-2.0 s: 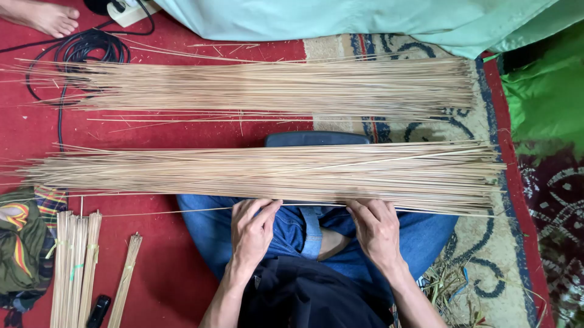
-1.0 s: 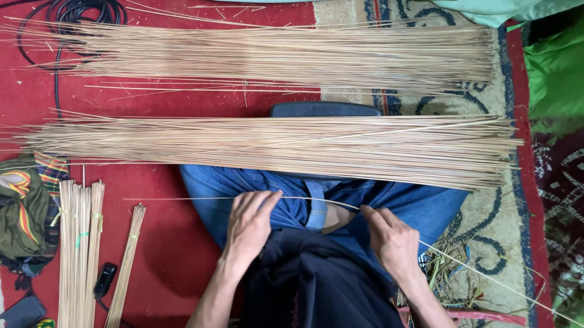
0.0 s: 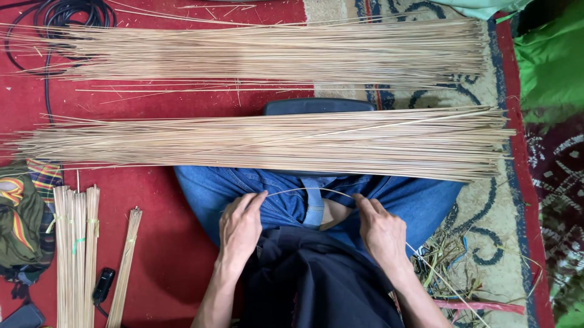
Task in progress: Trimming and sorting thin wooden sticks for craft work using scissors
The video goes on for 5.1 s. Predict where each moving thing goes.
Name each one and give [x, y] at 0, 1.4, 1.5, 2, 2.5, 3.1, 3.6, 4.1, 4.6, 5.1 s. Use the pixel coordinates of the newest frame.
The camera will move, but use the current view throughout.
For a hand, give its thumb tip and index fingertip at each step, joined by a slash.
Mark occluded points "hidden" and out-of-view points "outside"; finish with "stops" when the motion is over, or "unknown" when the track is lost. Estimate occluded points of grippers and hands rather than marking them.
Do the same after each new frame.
thin wooden stick: [406, 243] [410, 244] [405, 241] [379, 211] [379, 206] [312, 202] [312, 201] [303, 196] [280, 171] [282, 143]
left hand: [255, 205]/[268, 193] [278, 201]/[277, 186] [287, 200]/[287, 188] [244, 199]/[249, 194] [233, 211]/[243, 194] [331, 221]/[321, 210] [322, 214]/[326, 213] [313, 225]/[319, 226] [305, 237]/[310, 239] [289, 232]/[293, 235]
right hand: [363, 207]/[353, 199] [357, 200]/[349, 193] [350, 204]/[342, 198] [371, 207]/[371, 204] [369, 203]/[368, 201] [332, 210]/[333, 214] [326, 205]/[328, 210] [326, 205]/[324, 210] [328, 199]/[318, 194] [334, 221]/[325, 190]

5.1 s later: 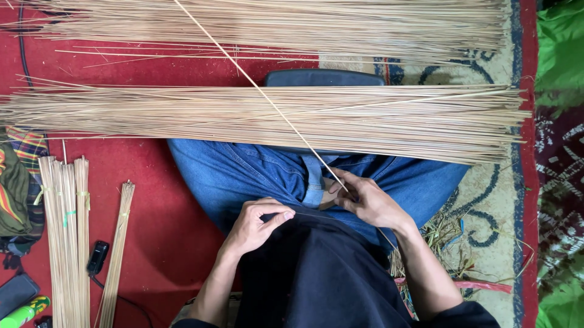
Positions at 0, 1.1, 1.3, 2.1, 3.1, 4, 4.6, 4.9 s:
thin wooden stick: [285, 118] [281, 142] [283, 145] [270, 145] [261, 147] [316, 107] [297, 112] [253, 117]
left hand: [291, 213]/[295, 216] [282, 191]/[286, 198] [277, 185]/[279, 192] [340, 192]/[342, 193] [344, 213]/[349, 211] [316, 229]/[321, 228] [271, 200]/[274, 199] [196, 203]/[197, 200]
right hand: [338, 202]/[328, 170] [362, 203]/[351, 190] [364, 206]/[353, 195] [353, 198]/[346, 195] [343, 189]/[338, 190] [349, 175]/[342, 175] [342, 174]/[336, 175] [313, 188]/[306, 188]

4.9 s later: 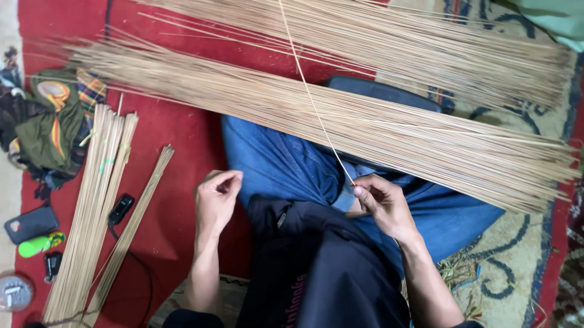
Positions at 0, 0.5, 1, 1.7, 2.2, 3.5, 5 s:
thin wooden stick: [316, 111] [239, 136] [267, 175] [392, 220] [435, 246] [426, 249] [371, 203]
left hand: [240, 178]/[242, 175] [206, 184]/[185, 157] [290, 185]/[281, 166] [314, 193]/[327, 188] [293, 184]/[309, 172] [325, 197]/[328, 184] [291, 185]/[294, 182]
right hand: [355, 190]/[348, 189] [327, 212]/[322, 210] [348, 213]/[341, 216] [377, 215]/[372, 211] [395, 213]/[391, 204] [377, 222]/[369, 210] [390, 213]/[388, 210]

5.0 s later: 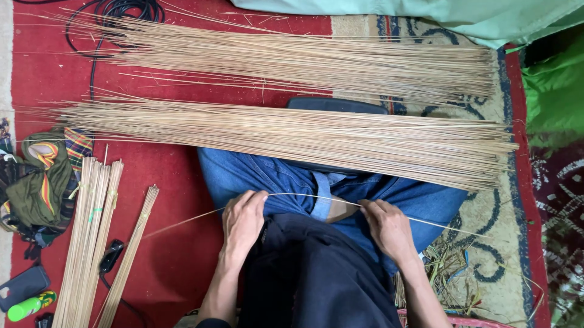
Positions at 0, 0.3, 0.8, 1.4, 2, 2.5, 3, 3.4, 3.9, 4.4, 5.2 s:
thin wooden stick: [339, 200] [299, 202] [296, 202] [305, 209] [311, 214] [319, 213] stops
thin wooden stick: hidden hidden hidden hidden hidden hidden hidden hidden [316, 191] [315, 202] [315, 208]
left hand: [265, 197]/[268, 194] [288, 205]/[288, 199] [281, 202]/[281, 199] [285, 205]/[286, 204] [272, 211]/[272, 210] [286, 191]/[284, 182] [282, 161]/[284, 156] [280, 161]/[280, 158] [289, 188]/[292, 184] [285, 197]/[289, 195] [281, 201]/[285, 198]
right hand: [360, 207]/[358, 206] [353, 209]/[351, 209] [360, 210]/[359, 207] [371, 222]/[373, 218] [369, 221]/[373, 220] [355, 200]/[359, 193] [358, 169]/[359, 169] [366, 174]/[370, 173] [348, 200]/[353, 196] [357, 216]/[359, 205] [365, 221]/[363, 220]

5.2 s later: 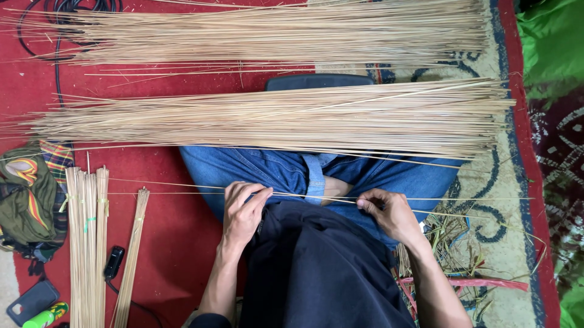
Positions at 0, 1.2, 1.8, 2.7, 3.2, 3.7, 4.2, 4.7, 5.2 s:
thin wooden stick: [306, 196] [313, 197] [312, 198] [320, 193] [366, 192] [370, 188] [363, 195] [355, 200] [332, 200]
left hand: [270, 193]/[273, 190] [273, 193]/[277, 190] [281, 195]/[286, 192] [318, 193]/[324, 193] [260, 188]/[271, 181] [220, 193]/[230, 185] [212, 198]/[222, 191] [207, 201]/[218, 199] [223, 207]/[220, 196]
right hand: [359, 203]/[357, 202] [369, 202]/[367, 203] [367, 204]/[364, 208] [362, 207]/[374, 185] [369, 194]/[370, 194] [375, 189]/[376, 188] [378, 198]/[378, 193] [362, 203]/[361, 201] [325, 206]/[322, 202]

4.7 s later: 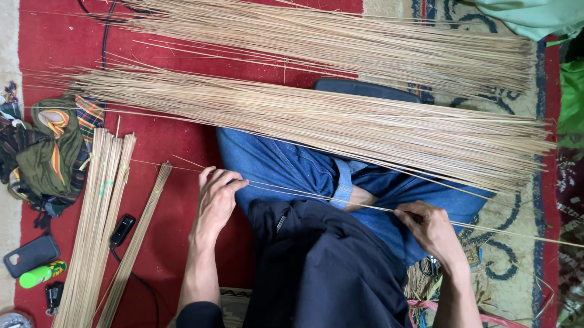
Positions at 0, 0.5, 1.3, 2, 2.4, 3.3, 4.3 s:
thin wooden stick: [388, 210] [363, 206] [348, 201] [332, 199] [316, 214] [280, 196] [290, 156]
left hand: [237, 185]/[248, 185] [255, 192]/[254, 181] [303, 197]/[308, 194] [325, 205]/[325, 194] [318, 215]/[320, 215] [294, 203]/[293, 197] [318, 210]/[310, 212]
right hand: [395, 214]/[392, 212] [356, 210]/[353, 206] [346, 205]/[345, 202] [400, 219]/[392, 216] [391, 226]/[380, 227] [405, 229]/[391, 223] [479, 232]/[472, 221]

